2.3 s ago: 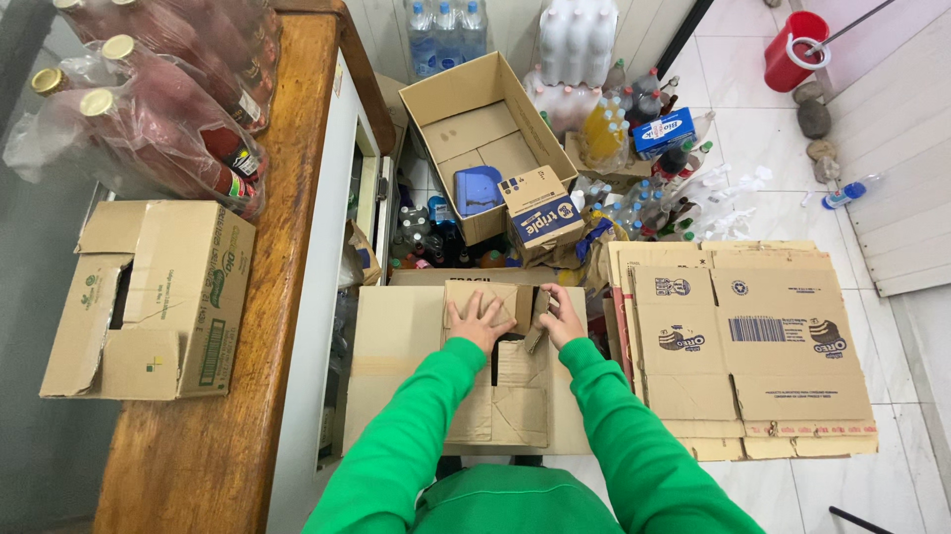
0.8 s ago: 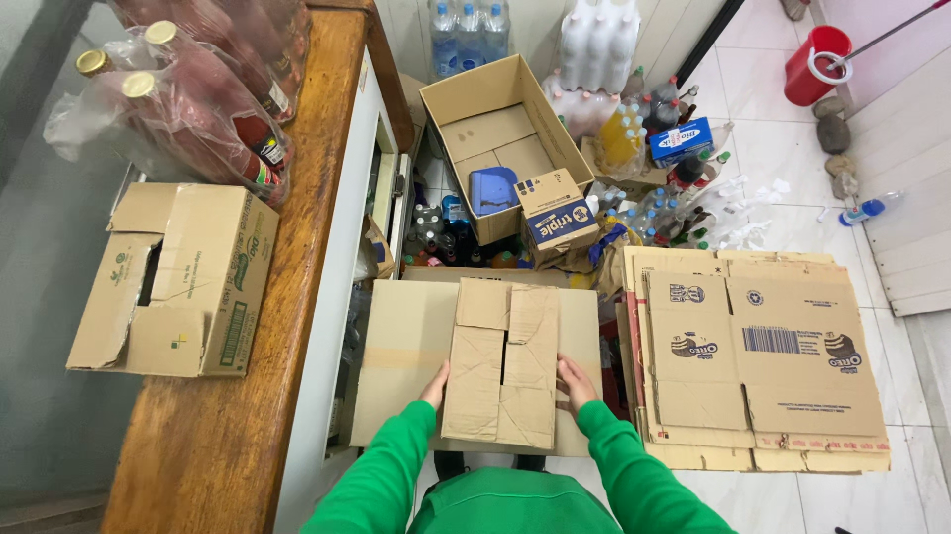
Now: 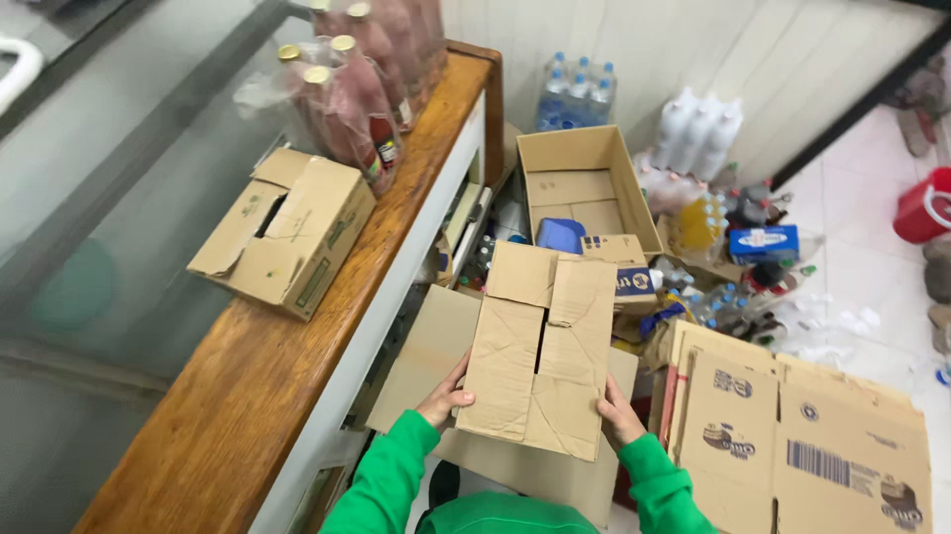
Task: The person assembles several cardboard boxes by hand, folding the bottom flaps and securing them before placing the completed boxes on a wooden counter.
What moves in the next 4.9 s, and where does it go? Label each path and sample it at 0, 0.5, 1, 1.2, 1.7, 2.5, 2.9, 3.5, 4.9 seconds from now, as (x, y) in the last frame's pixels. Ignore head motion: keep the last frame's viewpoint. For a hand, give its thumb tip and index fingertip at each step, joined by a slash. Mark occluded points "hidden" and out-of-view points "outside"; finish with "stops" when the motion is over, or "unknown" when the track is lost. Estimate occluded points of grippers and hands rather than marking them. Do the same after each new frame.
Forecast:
plain brown cardboard box: (539, 349) (458, 335) (323, 355) (256, 287) (234, 200) (248, 190) (238, 180) stops
left hand: (473, 394)/(475, 346) (361, 472)/(357, 412) (220, 500)/(227, 460) (99, 410)/(130, 393) (67, 243)/(124, 273) (121, 243)/(135, 261) (169, 297)/(159, 303) (463, 406)/(464, 419) (725, 472)/(715, 475)
right hand: (597, 402)/(585, 360) (511, 404)/(502, 352) (413, 433)/(433, 343) (368, 311)/(407, 222) (317, 172)/(328, 114) (348, 206)/(336, 144) (387, 254)/(384, 199) (526, 454)/(527, 420) outside

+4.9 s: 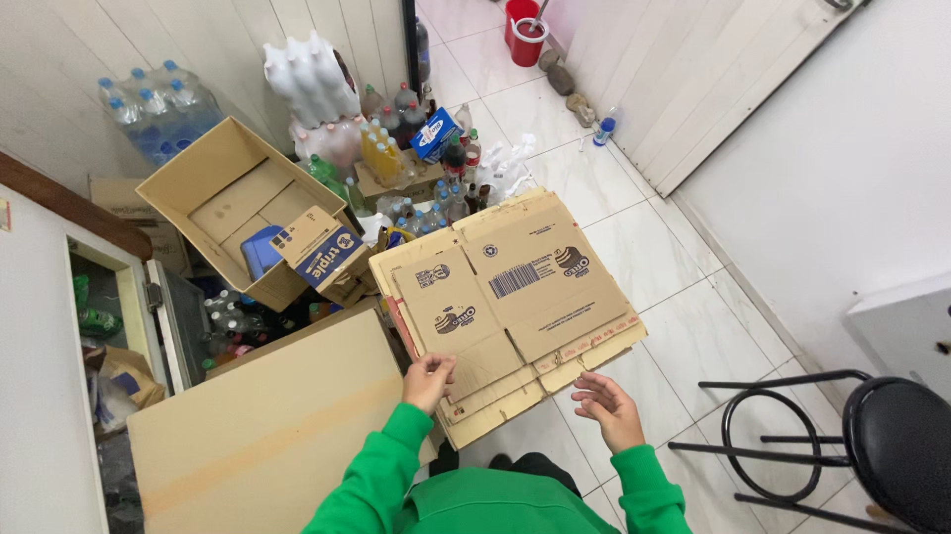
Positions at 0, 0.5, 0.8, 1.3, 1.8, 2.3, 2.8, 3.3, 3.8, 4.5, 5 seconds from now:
Oreo cardboard box: (508, 297) (511, 295) (514, 294) (524, 297) (530, 289) (445, 327) (308, 461) (288, 439) (275, 412) (236, 419) (246, 426)
left hand: (454, 358)/(452, 365) (433, 355)/(419, 346) (436, 343)/(417, 342) (445, 336)/(425, 344) (461, 335)/(426, 334) (365, 432)/(307, 418) outside outside (285, 524)/(234, 516) (228, 470)/(193, 428) (200, 452)/(184, 414)
right hand: (584, 401)/(581, 376) (610, 307)/(602, 289) (596, 279)/(599, 258) (598, 258)/(604, 257) (604, 267)/(609, 255) (510, 316)/(522, 265) (391, 406)/(396, 353) (351, 395)/(344, 339) (329, 368)/(313, 332) (328, 476)/(284, 448) (318, 516)/(327, 495)

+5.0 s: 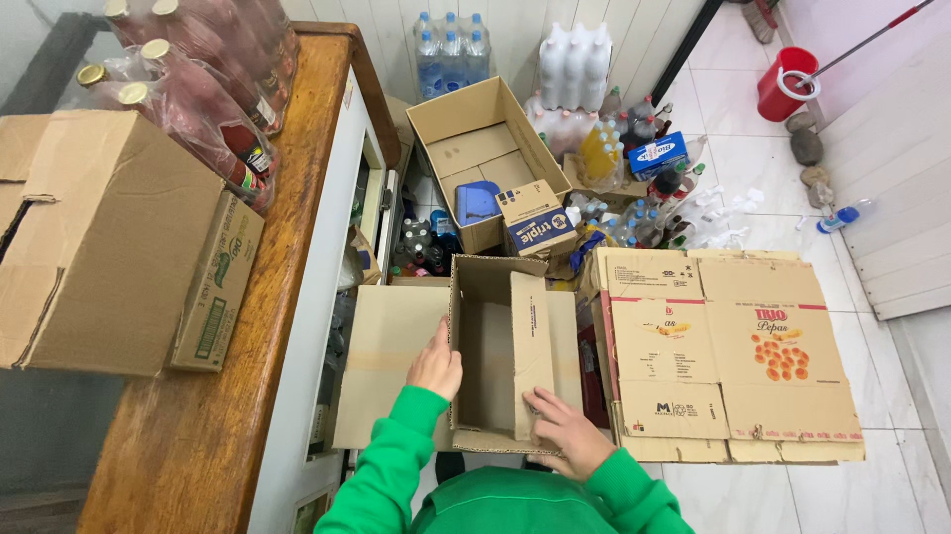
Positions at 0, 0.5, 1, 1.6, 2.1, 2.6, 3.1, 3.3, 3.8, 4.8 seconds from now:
Oreo cardboard box: (499, 353) (511, 352) (511, 351) (510, 350) (510, 352) (518, 359) (515, 360) (512, 362) (509, 363) (499, 302)
left hand: (450, 353)/(443, 316) (470, 365)/(454, 314) (513, 395)/(500, 335) (508, 387)/(502, 345) (497, 245)/(480, 282) (495, 295)/(477, 292) (488, 307)/(467, 292) (495, 320)/(461, 307) (486, 323)/(458, 317) (437, 327)/(443, 302)
right hand: (530, 458)/(543, 445) (528, 402)/(523, 370) (511, 351)/(526, 327) (518, 317)/(530, 277) (525, 313)/(537, 285) (545, 314)/(552, 281) (554, 309)/(550, 276) (523, 315)/(536, 286) (517, 322)/(562, 292) (564, 372)/(550, 300)

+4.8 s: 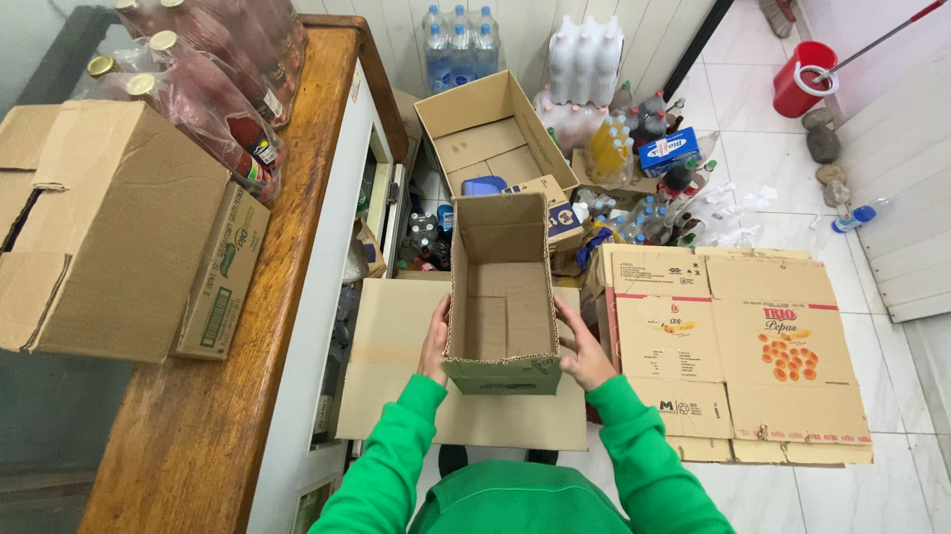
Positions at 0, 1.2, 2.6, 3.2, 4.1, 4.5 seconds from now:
Oreo cardboard box: (502, 297) (492, 360) (504, 355) (512, 360) (518, 369) (517, 372)
left hand: (440, 321)/(447, 296) (449, 383)/(444, 349) (511, 340)/(492, 336) (489, 298)/(477, 280) (500, 346)/(522, 336) (492, 346)/(507, 333)
right hand: (565, 368)/(554, 295) (541, 466)/(526, 406) (504, 324)/(523, 297) (528, 325)/(548, 302) (536, 331)/(549, 304) (527, 330)/(547, 299)

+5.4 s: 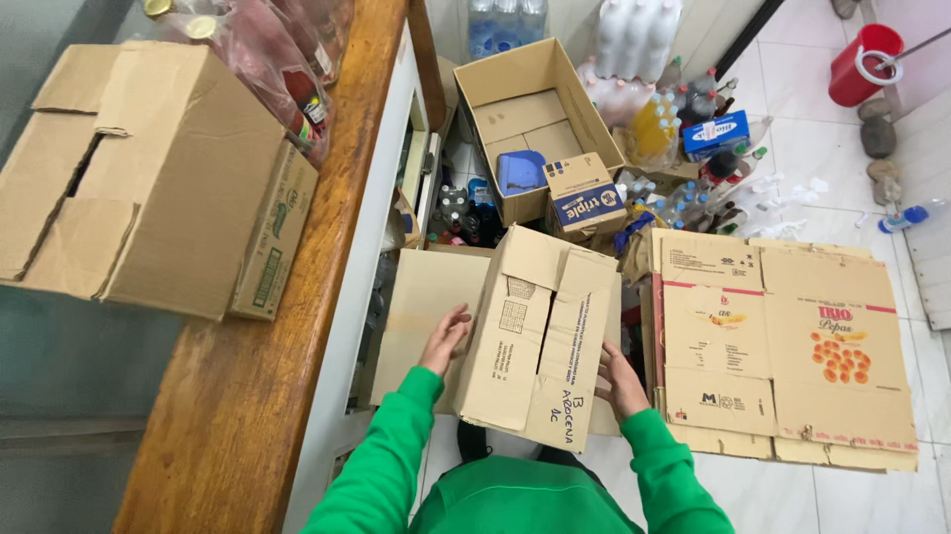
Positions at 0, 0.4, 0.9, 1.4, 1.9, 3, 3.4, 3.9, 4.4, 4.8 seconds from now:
Oreo cardboard box: (538, 335) (515, 322) (450, 439) outside (158, 527) outside outside outside outside outside
left hand: (463, 317)/(471, 305) (446, 335)/(447, 303) (390, 505)/(368, 431) outside outside outside outside (47, 278)/outside (122, 367)/(47, 349) (372, 483)/(368, 460)
right hand: (615, 337)/(587, 332) (567, 304)/(551, 293) (494, 358)/(465, 343) (343, 431)/(328, 443) (200, 500)/(252, 430) (112, 346)/(38, 262) (89, 44)/outside (150, 57)/outside (323, 183)/(321, 148) (475, 416)/(473, 411)

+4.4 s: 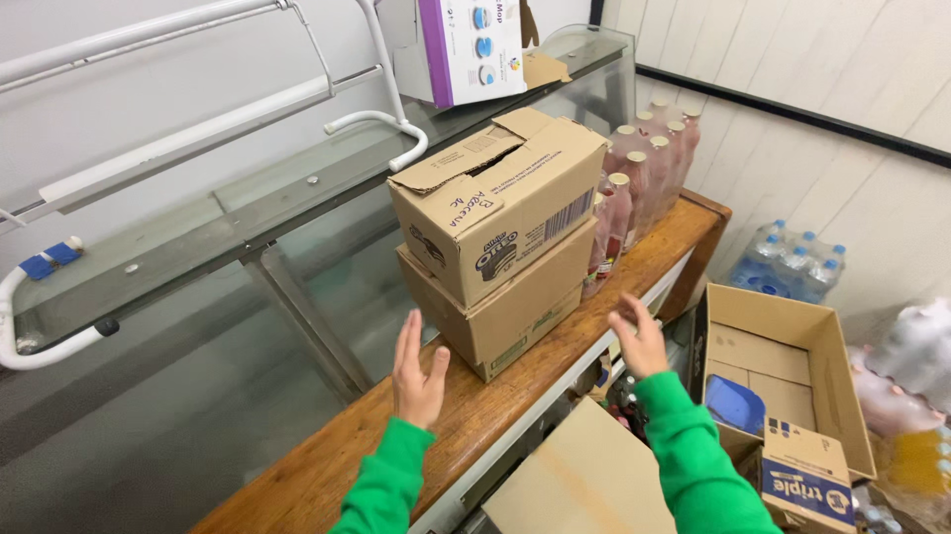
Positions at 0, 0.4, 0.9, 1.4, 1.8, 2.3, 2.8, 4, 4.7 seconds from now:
left hand: (445, 350)/(419, 313) outside outside outside outside outside outside outside outside
right hand: (608, 318)/(619, 295) outside outside outside outside outside outside outside outside

